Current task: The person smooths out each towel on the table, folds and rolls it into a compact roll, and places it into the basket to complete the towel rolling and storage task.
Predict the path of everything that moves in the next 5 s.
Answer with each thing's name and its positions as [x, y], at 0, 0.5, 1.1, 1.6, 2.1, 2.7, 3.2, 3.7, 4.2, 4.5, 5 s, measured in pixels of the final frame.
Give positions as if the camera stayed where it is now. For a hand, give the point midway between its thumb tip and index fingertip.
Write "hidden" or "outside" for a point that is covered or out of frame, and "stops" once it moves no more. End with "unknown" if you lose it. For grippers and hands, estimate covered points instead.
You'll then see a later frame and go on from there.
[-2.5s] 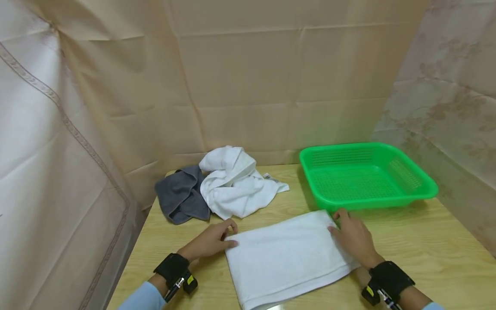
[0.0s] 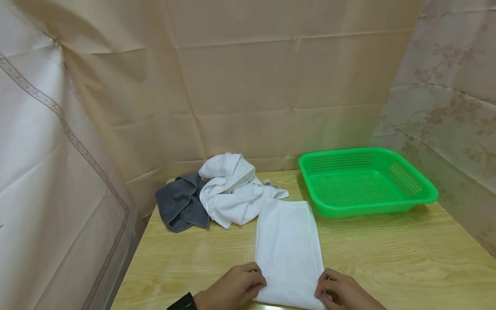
white towel: [288, 256] [289, 255] [288, 251] [288, 251] [286, 251] [286, 249] stops
left hand: [265, 288] [266, 294] [268, 280] [267, 281] [267, 270] [267, 279] [266, 262] [267, 255] [267, 260] [266, 258] [266, 255]
right hand: [317, 298] [316, 301] [318, 284] [317, 288] [319, 277] [316, 279] [318, 273] [316, 262] [314, 263] stops

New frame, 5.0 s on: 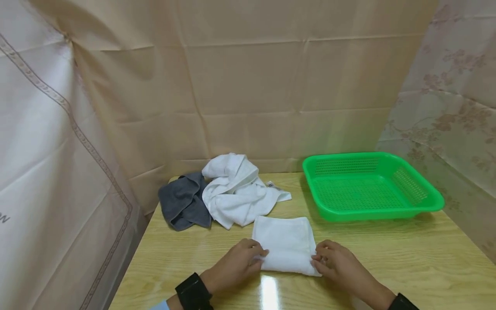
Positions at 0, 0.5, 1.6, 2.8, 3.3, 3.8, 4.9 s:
right hand: [312, 264] [313, 265] [315, 259] [309, 255] [305, 248] [305, 256] [287, 252]

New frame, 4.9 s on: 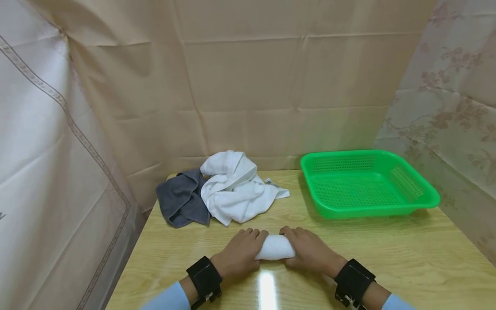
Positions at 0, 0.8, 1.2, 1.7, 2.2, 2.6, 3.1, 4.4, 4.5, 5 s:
white towel: [275, 247] [322, 171] [322, 170] [313, 170] [315, 168] [319, 168] [323, 169] [326, 171] stops
left hand: [263, 247] [323, 208] stops
right hand: [285, 249] [336, 182] [334, 180] [322, 175] [326, 174] [329, 174] [333, 176] [337, 179] stops

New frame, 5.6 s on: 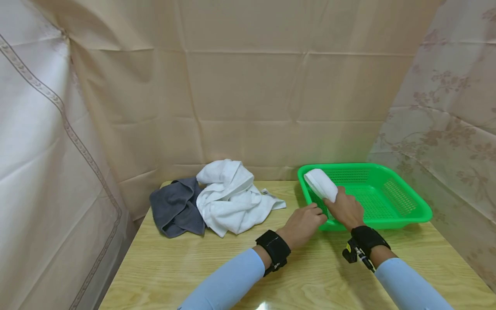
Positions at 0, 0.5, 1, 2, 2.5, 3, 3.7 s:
white towel: [322, 186] [323, 187] [322, 189] [319, 193] [318, 193] [316, 191] [320, 196]
left hand: [323, 222] [324, 222] [323, 222] [325, 222] [325, 223] [323, 222] [243, 191]
right hand: [333, 195] [333, 197] [333, 199] [329, 201] [327, 196] [320, 201] [330, 187]

